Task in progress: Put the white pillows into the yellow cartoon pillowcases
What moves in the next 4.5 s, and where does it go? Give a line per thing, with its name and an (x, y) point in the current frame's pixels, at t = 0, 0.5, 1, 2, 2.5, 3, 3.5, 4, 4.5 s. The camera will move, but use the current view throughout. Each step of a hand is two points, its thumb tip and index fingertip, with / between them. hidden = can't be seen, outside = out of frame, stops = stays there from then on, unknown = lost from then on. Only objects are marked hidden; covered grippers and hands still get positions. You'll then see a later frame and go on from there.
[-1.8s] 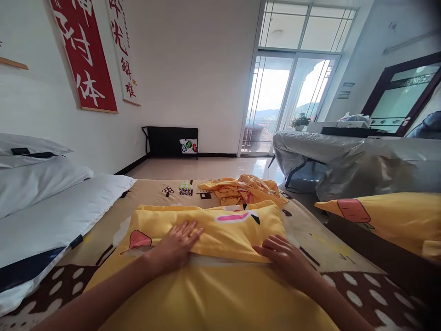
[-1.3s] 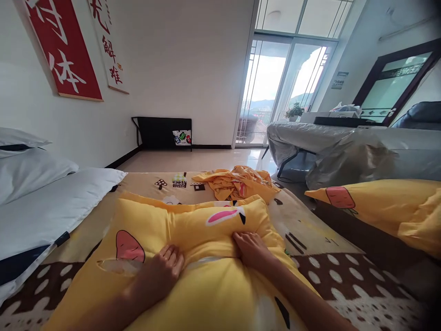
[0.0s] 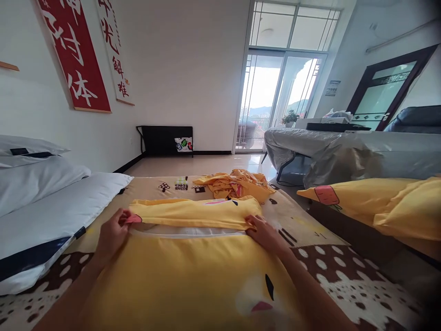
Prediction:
pillow in yellow cartoon pillowcase: (193, 267) (189, 258) (189, 259) (192, 249) (196, 243) (192, 251) (193, 253) (195, 254) (198, 253)
left hand: (135, 221)/(134, 219) (121, 196)/(122, 201) (134, 220)/(135, 221) (181, 214)/(182, 216) (180, 208)/(179, 212) (181, 208)/(181, 214) (186, 199)/(188, 205) (181, 219)/(178, 226) (184, 212)/(185, 217)
right hand: (250, 227)/(247, 221) (266, 200)/(263, 200) (248, 216)/(242, 217) (224, 216)/(221, 219) (220, 207)/(219, 212) (207, 227)/(204, 228) (208, 227)/(205, 228) (233, 222)/(232, 226) (230, 222)/(231, 224)

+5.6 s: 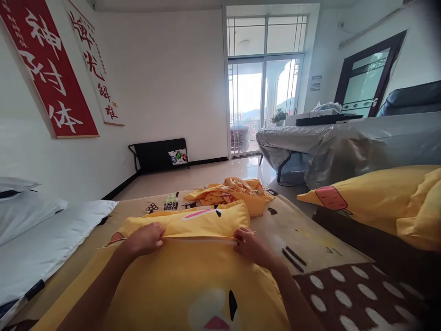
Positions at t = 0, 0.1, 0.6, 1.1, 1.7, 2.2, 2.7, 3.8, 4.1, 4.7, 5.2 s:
pillow in yellow cartoon pillowcase: (186, 273) (189, 271) (173, 270) (170, 273) (168, 276) (170, 274) (169, 274) (170, 272) (176, 271) (188, 279) (177, 291)
left hand: (161, 240)/(162, 242) (181, 239)/(184, 236) (233, 249)/(239, 249) (234, 246)/(238, 247) (231, 242)/(233, 250) (230, 241)/(232, 249) (229, 242)/(233, 247) (226, 241)/(233, 244) (227, 241)/(233, 245) (207, 232)/(206, 242) (192, 236)/(192, 244)
right hand: (238, 247)/(235, 244) (240, 245)/(238, 244) (237, 245)/(235, 244) (239, 247)/(232, 247) (233, 243)/(230, 246) (240, 243)/(239, 247) (233, 240)/(233, 243) (233, 240)/(232, 243) (237, 238)/(238, 244) (244, 239)/(244, 245) (230, 243)/(221, 240)

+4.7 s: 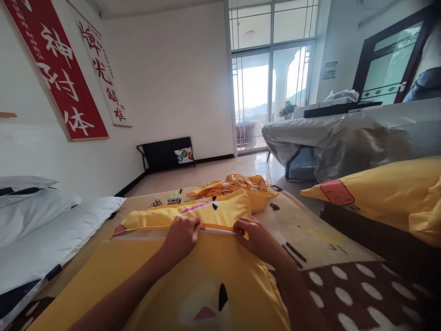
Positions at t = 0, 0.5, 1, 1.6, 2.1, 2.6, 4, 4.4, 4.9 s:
pillow in yellow cartoon pillowcase: (179, 267) (169, 277) (156, 280) (151, 273) (136, 273) (133, 275) (138, 273) (142, 273) (146, 272)
left hand: (199, 224)/(198, 234) (185, 227)/(185, 235) (183, 237)/(187, 241) (150, 241)/(156, 242) (132, 258)/(144, 253) (127, 261)/(137, 266) (91, 251)/(96, 257) (86, 249)/(90, 257) (103, 247)/(105, 255)
right hand: (236, 232)/(235, 237) (221, 234)/(212, 232) (191, 234)/(188, 239) (194, 234)/(193, 240) (164, 254)/(155, 254) (150, 254)/(149, 266) (151, 259)/(142, 261) (152, 259)/(145, 261) (159, 254)/(153, 256)

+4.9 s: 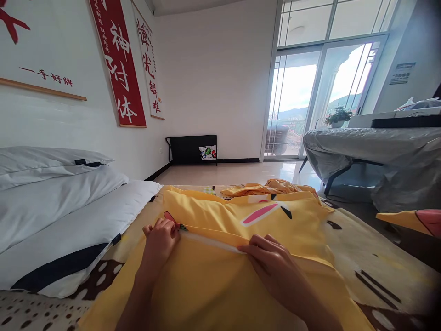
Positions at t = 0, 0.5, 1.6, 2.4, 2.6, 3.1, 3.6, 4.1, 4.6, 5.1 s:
pillow in yellow cartoon pillowcase: (226, 265) (224, 265) (221, 267) (228, 273) (215, 260) (233, 310) (234, 310) (240, 323) (241, 330) outside
left hand: (173, 228)/(174, 236) (173, 226)/(174, 231) (168, 225)/(169, 225) (164, 214)/(165, 216) (149, 189)/(148, 194) (164, 223)/(162, 225) (174, 244)/(175, 249) (207, 273)/(210, 250) outside/(123, 320) (227, 330)/(231, 281)
right hand: (249, 251)/(235, 251) (248, 250)/(234, 249) (260, 238)/(255, 238) (307, 226)/(305, 229) (317, 197)/(315, 199) (326, 228)/(317, 216) (309, 258)/(289, 231) (288, 283)/(283, 258) outside (252, 327)/(243, 279)

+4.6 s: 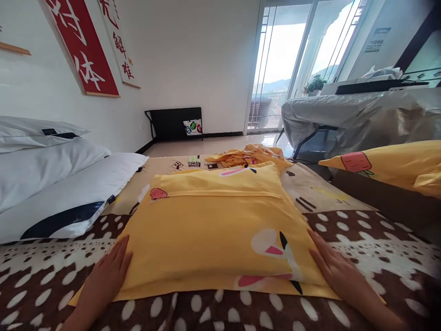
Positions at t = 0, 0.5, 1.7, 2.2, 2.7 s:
pillow in yellow cartoon pillowcase: (217, 234) (215, 226) (211, 220) (213, 219) (216, 218)
left hand: (125, 264)/(131, 247) (205, 225)/(207, 199) (135, 209)/(136, 222) unknown
right hand: (313, 253)/(307, 230) (221, 223)/(216, 200) (292, 214)/(292, 219) unknown

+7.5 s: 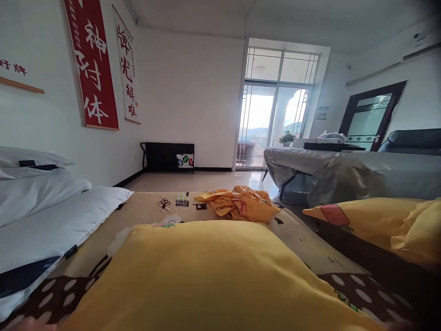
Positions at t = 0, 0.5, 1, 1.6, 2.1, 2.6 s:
pillow in yellow cartoon pillowcase: hidden (208, 292) (207, 278) (206, 286) (204, 288) (199, 278)

